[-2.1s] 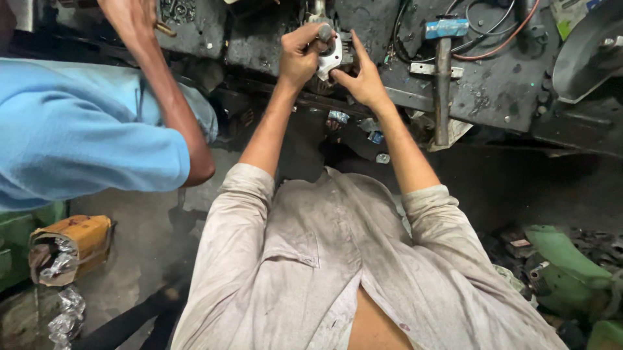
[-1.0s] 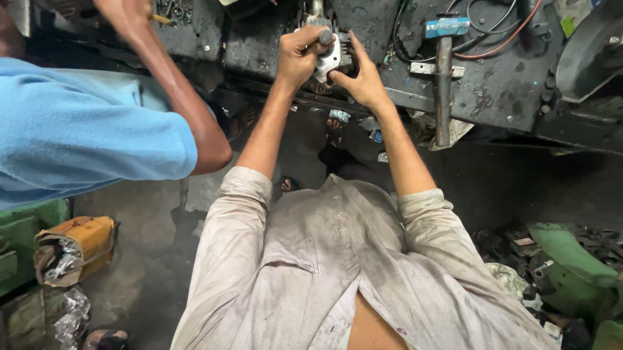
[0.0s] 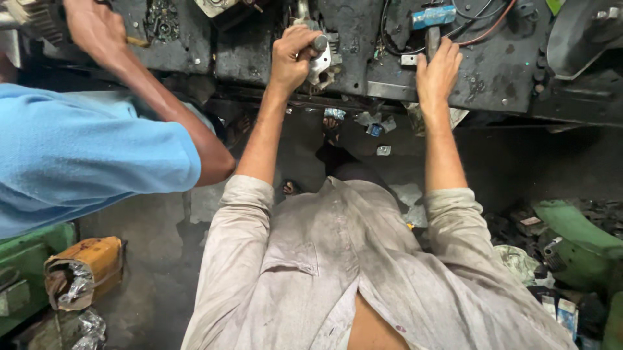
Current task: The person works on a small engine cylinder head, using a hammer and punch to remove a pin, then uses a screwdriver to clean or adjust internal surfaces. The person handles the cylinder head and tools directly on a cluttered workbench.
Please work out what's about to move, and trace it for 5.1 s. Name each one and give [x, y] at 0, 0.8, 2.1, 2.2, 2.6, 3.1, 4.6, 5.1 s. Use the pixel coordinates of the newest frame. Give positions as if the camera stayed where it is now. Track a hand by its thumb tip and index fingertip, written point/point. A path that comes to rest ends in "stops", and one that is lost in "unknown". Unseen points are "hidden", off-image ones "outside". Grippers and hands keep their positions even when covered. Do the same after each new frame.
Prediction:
hammer with blue head: [432, 47] [540, 144] [375, 91] [428, 86] [346, 41] hidden [337, 61] [480, 140]
steel punch: [316, 46] [315, 41] [316, 32] [315, 30] [313, 30] [307, 23] stops
left hand: [313, 45]/[325, 27] [313, 43]/[327, 27] [314, 34]/[325, 16] [315, 35]/[327, 17] [310, 33]/[321, 13] [313, 24]/[321, 4] [314, 29]/[320, 7] [320, 31]/[321, 10]
right hand: [417, 47]/[446, 25] [513, 101]/[496, 93] [372, 85]/[370, 102] [416, 90]/[406, 104] [368, 54]/[370, 57] [619, 204]/[605, 176] [332, 63]/[338, 66] [406, 115]/[397, 99]

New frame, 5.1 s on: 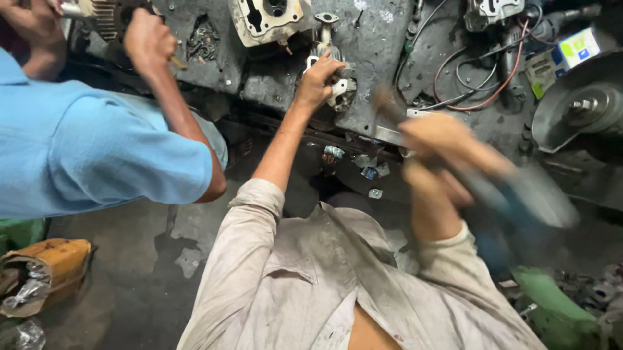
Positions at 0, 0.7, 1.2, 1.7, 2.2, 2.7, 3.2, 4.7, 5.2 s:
small cylinder head with intake pipe: [333, 86] [333, 86] [333, 86] [327, 82] [284, 134] [286, 163] [335, 121] [365, 87] [384, 95]
hammer with blue head: [487, 185] [423, 103] [445, 100] stops
steel punch: [334, 71] [324, 88] [275, 67] [268, 76] stops
small dark pin: hidden hidden hidden [387, 101] [338, 88] [318, 81] [388, 62] [419, 62] hidden
left hand: [342, 79]/[347, 62] [318, 93]/[328, 78] [279, 74]/[274, 65] [304, 78]/[297, 77] [249, 126]/[255, 113] [252, 163]/[258, 147] [297, 115]/[304, 113] [378, 120]/[353, 71] [351, 109]/[370, 98]
right hand: [421, 158]/[413, 144] [410, 109]/[421, 102] [434, 93]/[443, 84] [379, 97]/[379, 93] [332, 90]/[329, 77] [314, 83]/[315, 74] [389, 67]/[389, 58] [420, 65]/[423, 56] [408, 62]/[405, 49]

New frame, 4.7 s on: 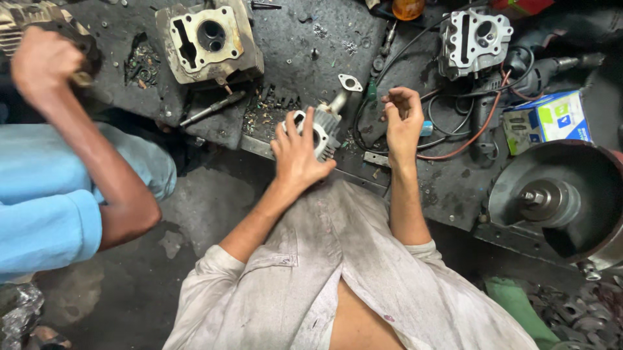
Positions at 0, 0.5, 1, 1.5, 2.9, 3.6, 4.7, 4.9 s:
small cylinder head with intake pipe: [313, 134] [335, 143] [339, 154] [317, 134] [324, 144] stops
flat metal bar with holes: [381, 159] [381, 159] [381, 159] [378, 159] [443, 113] [392, 130] [406, 120] [361, 128]
left hand: [332, 162]/[308, 108] [303, 148]/[328, 135] [316, 168]/[341, 122] [324, 163]/[336, 125] [305, 124]/[304, 113] stops
right hand: [387, 102]/[390, 93] [369, 103]/[369, 87] [392, 108]/[366, 96] [369, 138]/[373, 131] [431, 115]/[437, 102] [381, 127]/[383, 125] [399, 127]/[402, 125] [369, 130]/[371, 129]

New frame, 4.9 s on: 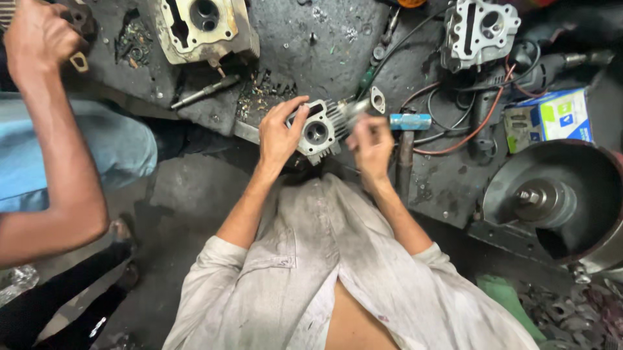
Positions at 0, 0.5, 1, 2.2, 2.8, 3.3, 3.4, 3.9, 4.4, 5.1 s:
small cylinder head with intake pipe: [316, 130] [317, 131] [317, 130] [316, 130] [316, 129] [296, 135] [305, 134] [329, 140] [329, 141] [331, 131]
flat metal bar with holes: [358, 119] [391, 112] [399, 110] [412, 114] [433, 96] stops
left hand: [305, 108]/[304, 98] [304, 108]/[303, 99] [305, 109]/[303, 100] [303, 110]/[301, 97] [318, 160]/[317, 111] [267, 141]/[283, 125] [278, 137]/[293, 124] [301, 134]/[313, 126] [302, 133]/[313, 124] [299, 121]/[314, 123]
right hand: [367, 121]/[369, 120] [378, 123]/[383, 120] [390, 125]/[393, 120] [408, 116]/[425, 103] [389, 96]/[393, 74] [370, 60]/[377, 47] [369, 64]/[373, 48] [359, 126]/[361, 111] [348, 124]/[353, 105] [351, 139]/[356, 133]

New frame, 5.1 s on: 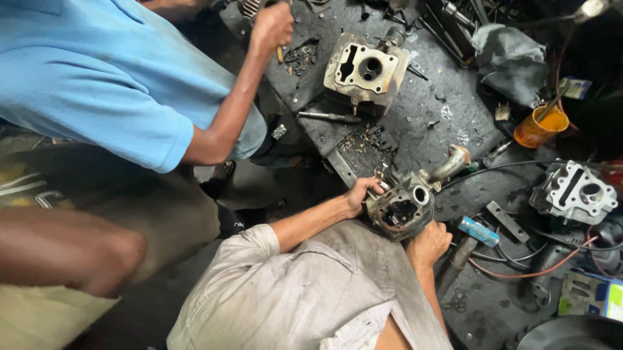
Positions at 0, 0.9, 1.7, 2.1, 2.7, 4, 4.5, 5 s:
small cylinder head with intake pipe: [401, 207] [393, 208] [431, 217] [427, 221] [434, 211] [430, 220] [435, 219] [430, 213]
green die grinder with black hose: [484, 161] [484, 161] [484, 161] [484, 161] [484, 161] [492, 160] [497, 160] [488, 152]
left hand: [379, 183]/[390, 193] [373, 191]/[389, 186] [415, 197]/[428, 194] [404, 199]/[417, 186] [396, 231]/[450, 198] [393, 231]/[444, 220] [408, 233]/[450, 222] [412, 235]/[450, 204]
right hand: [412, 224]/[419, 221] [424, 220]/[430, 216] [511, 230]/[515, 235] [507, 238]/[511, 241] [508, 231]/[526, 227] [479, 163]/[494, 156] [484, 173]/[509, 155] [476, 201]/[475, 189]

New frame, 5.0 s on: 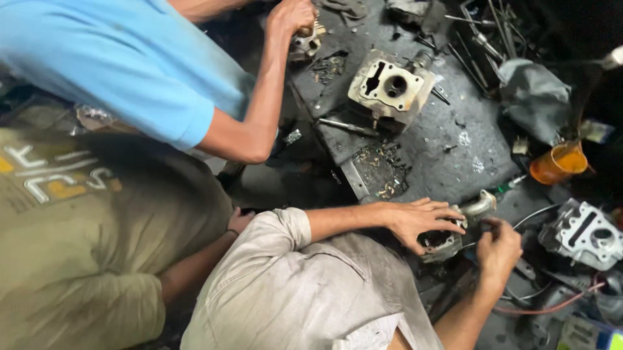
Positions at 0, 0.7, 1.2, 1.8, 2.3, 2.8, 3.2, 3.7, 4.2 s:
small cylinder head with intake pipe: [441, 236] [421, 228] [424, 227] [436, 233] [422, 226] [408, 221] [432, 231] [412, 237] [404, 247]
left hand: [419, 255]/[461, 230] [469, 218]/[475, 206] [470, 215]/[474, 202] [453, 234]/[465, 211] [401, 228]/[416, 213] [343, 217]/[349, 201] [315, 263]/[321, 247] outside [268, 336]/[265, 319]
right hand: [486, 232]/[486, 220] [453, 177]/[468, 187] [463, 179]/[474, 176] [478, 217]/[479, 212] unknown

